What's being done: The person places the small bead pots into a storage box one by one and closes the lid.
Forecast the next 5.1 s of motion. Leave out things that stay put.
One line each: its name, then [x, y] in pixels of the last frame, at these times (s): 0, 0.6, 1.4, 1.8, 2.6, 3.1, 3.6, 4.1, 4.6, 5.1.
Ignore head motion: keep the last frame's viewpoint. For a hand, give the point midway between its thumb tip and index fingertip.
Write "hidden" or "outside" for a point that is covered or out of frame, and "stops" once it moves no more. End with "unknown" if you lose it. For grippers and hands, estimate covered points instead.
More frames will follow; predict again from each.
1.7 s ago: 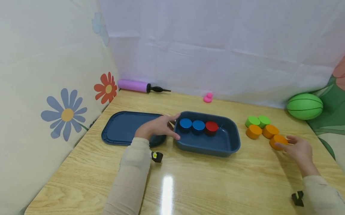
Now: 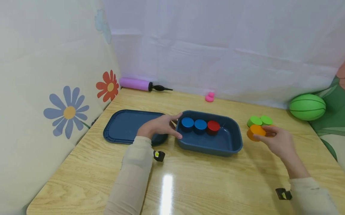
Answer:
orange bead pot: [257, 133] [239, 128] [218, 127] [208, 130] [191, 135] [186, 133] stops
right hand: [245, 130] [228, 126] [207, 125] [197, 128] [180, 133] [175, 133] [174, 132] [181, 129] [215, 122] [247, 127]

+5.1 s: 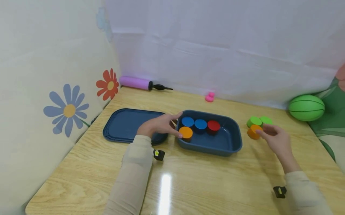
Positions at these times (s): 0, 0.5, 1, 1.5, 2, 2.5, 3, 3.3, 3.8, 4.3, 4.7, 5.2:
orange bead pot: [271, 132] [271, 132] [271, 132] [272, 132] [272, 132] [272, 132] [273, 130] [264, 127] [244, 127] [234, 128] [223, 131] [211, 136]
right hand: [247, 127] [265, 130] [267, 131] [263, 131] [262, 131] [263, 130] [263, 127] [253, 125] [234, 126] [225, 126] [214, 130] [201, 134]

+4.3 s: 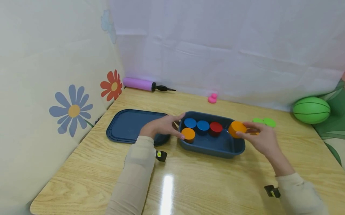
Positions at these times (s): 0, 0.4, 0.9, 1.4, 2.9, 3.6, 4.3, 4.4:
orange bead pot: [237, 130] [226, 133] [213, 137] [204, 138] [201, 137] stops
right hand: [227, 128] [216, 132] [204, 135] [195, 137] [242, 121] [250, 124] [249, 128] [249, 129]

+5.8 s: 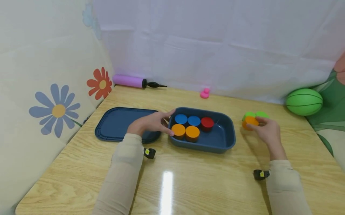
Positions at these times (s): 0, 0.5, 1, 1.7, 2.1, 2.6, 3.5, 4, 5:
orange bead pot: [250, 123] [243, 119] [227, 123] [211, 132] [208, 134] stops
right hand: [239, 120] [231, 116] [216, 121] [200, 130] [197, 132] [195, 133] [196, 130] [213, 118] [257, 114]

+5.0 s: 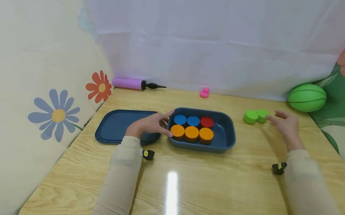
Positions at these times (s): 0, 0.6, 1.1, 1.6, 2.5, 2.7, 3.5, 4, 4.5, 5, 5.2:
green bead pot: [263, 116] [263, 116] [262, 115] [262, 115] [264, 117] [267, 115] [246, 110] [235, 112] [229, 114] [225, 118] [225, 118]
right hand: [258, 112] [252, 112] [251, 114] [251, 113] [254, 114] [256, 112] [236, 108] [226, 109] [219, 112] [215, 116] [214, 117]

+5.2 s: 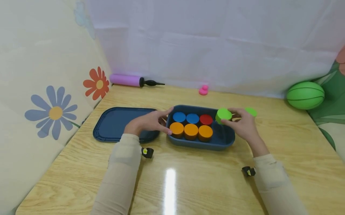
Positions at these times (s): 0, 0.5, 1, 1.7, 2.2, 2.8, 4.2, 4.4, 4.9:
green bead pot: [224, 116] [224, 117] [223, 118] [221, 120] [219, 125] stops
right hand: [213, 114] [213, 115] [211, 117] [210, 119] [212, 121] [214, 117] [237, 112] [237, 112] [234, 111]

